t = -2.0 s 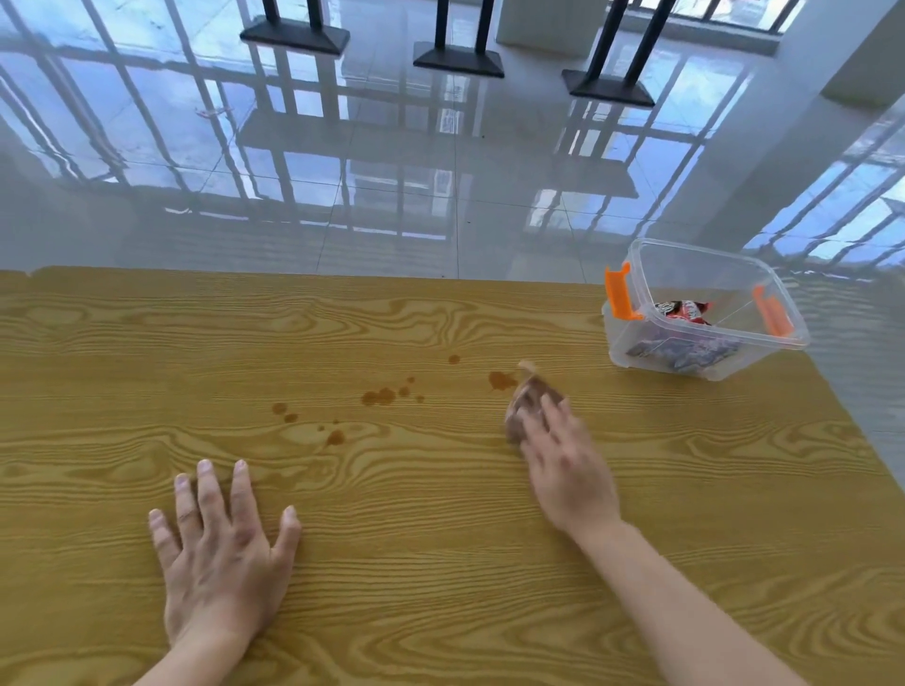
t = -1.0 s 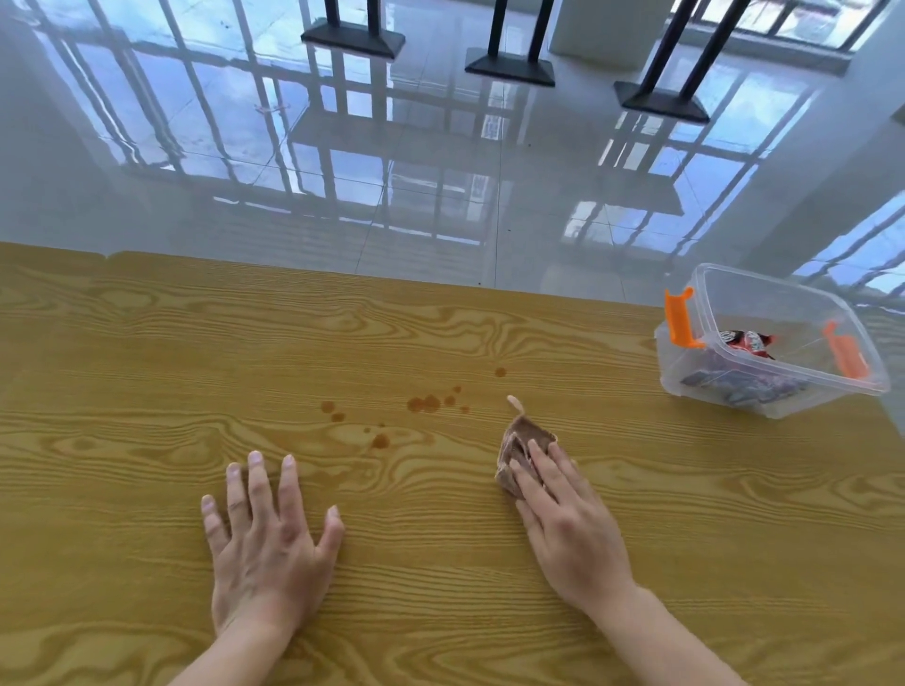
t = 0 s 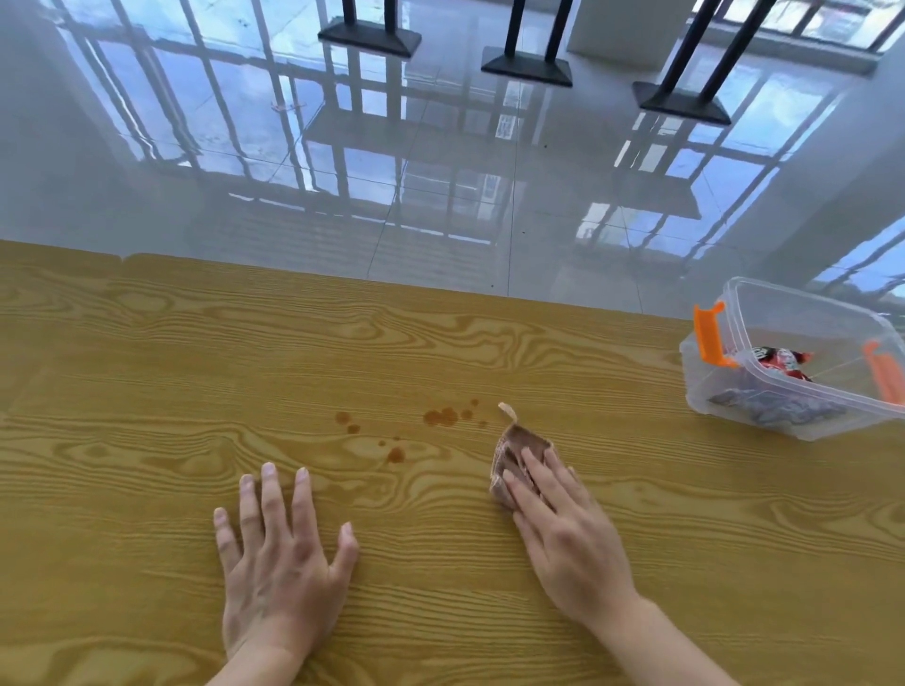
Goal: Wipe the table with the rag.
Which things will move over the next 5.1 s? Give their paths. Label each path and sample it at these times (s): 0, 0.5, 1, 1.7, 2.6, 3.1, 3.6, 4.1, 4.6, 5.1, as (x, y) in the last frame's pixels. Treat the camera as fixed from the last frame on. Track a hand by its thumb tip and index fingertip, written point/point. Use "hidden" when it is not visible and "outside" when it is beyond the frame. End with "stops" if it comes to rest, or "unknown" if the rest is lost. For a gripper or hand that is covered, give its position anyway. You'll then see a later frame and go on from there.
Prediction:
brown cleaning rag: (520, 463) (496, 477) (489, 486) (489, 388) (477, 479) (473, 566) (324, 613) (311, 595) (338, 548) (434, 429)
left hand: (348, 532)/(300, 482) (347, 530)/(299, 482) (347, 530)/(300, 478) (346, 531)/(299, 479) (345, 526)/(298, 474) (287, 534)/(287, 475) (235, 543)/(221, 473) stops
right hand: (522, 508)/(511, 470) (491, 534)/(482, 489) (490, 543)/(474, 497) (481, 420)/(481, 386) (484, 532)/(475, 491) (473, 628)/(454, 579) (310, 684)/(302, 639) (310, 653)/(295, 613) (332, 604)/(320, 561) (414, 465)/(420, 428)

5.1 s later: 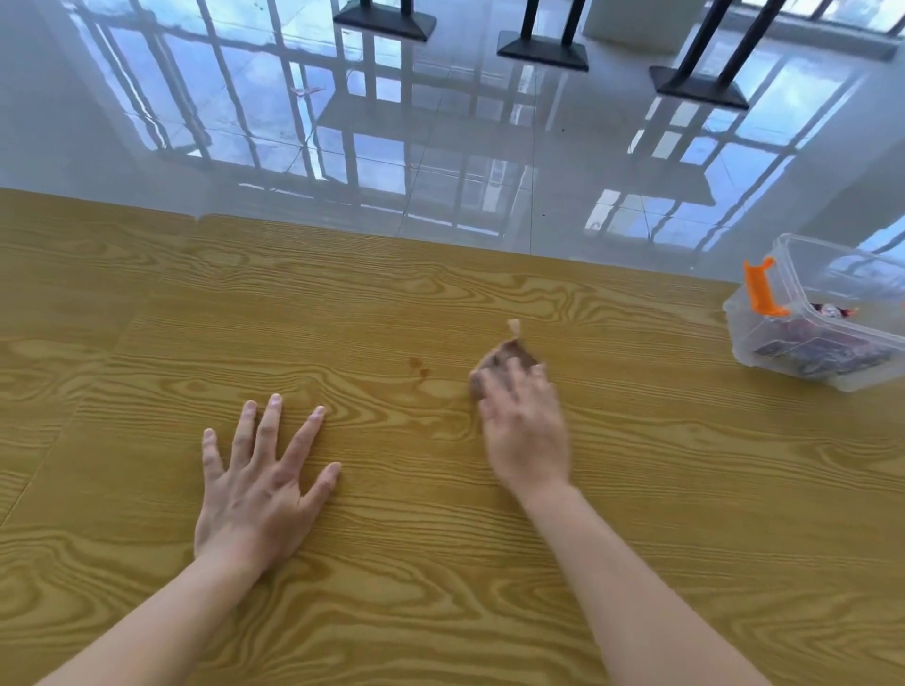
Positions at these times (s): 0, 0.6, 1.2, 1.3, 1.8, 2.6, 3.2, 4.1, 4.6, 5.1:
brown cleaning rag: (503, 369) (410, 463) (433, 425) (487, 339) (438, 413) (456, 337) (360, 298) (405, 411) (396, 346) (338, 458)
left hand: (332, 464)/(312, 405) (332, 463)/(314, 408) (305, 459)/(297, 423) (304, 461)/(296, 425) (293, 455)/(291, 429) (304, 459)/(291, 430) (312, 461)/(296, 420) (261, 496)/(264, 438) (260, 497)/(258, 436) (333, 511)/(317, 426)
right hand: (487, 401)/(487, 370) (416, 512)/(400, 479) (444, 467)/(425, 439) (484, 372)/(480, 343) (447, 401)/(434, 393) (415, 368)/(420, 336) (319, 323)/(321, 301) (376, 455)/(370, 417) (354, 378)/(360, 340) (382, 546)/(380, 466)

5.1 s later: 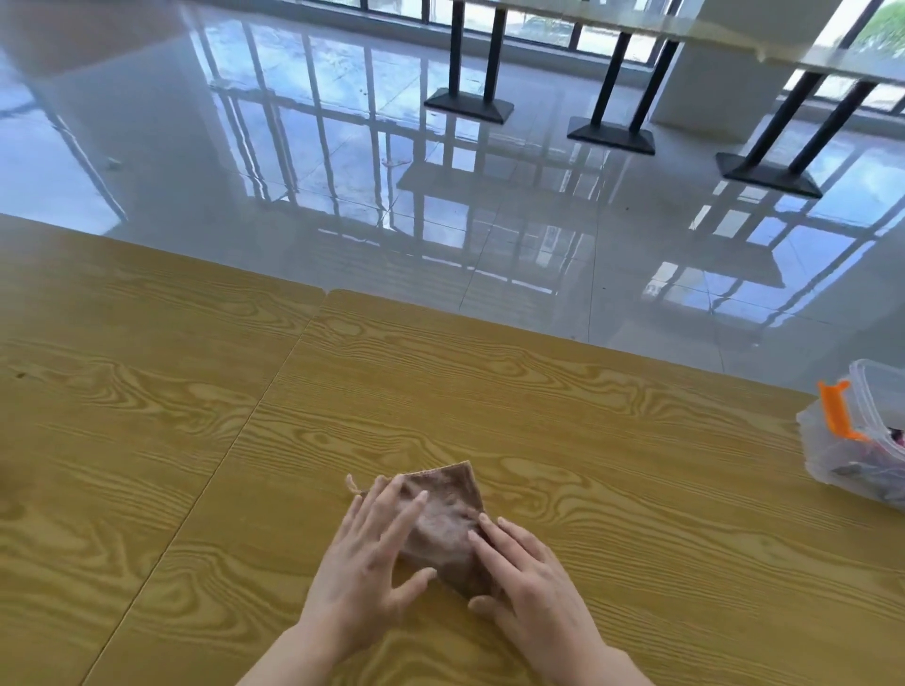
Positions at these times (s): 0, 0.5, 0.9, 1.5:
brown cleaning rag: (438, 522) (378, 502) (349, 465) (326, 391)
left hand: (435, 571)/(426, 492) (390, 559)/(377, 520) (361, 507)/(349, 473) (324, 418)/(325, 382)
right hand: (470, 609)/(471, 534) (430, 553)/(411, 518) (404, 497)/(383, 469) (371, 415)/(353, 394)

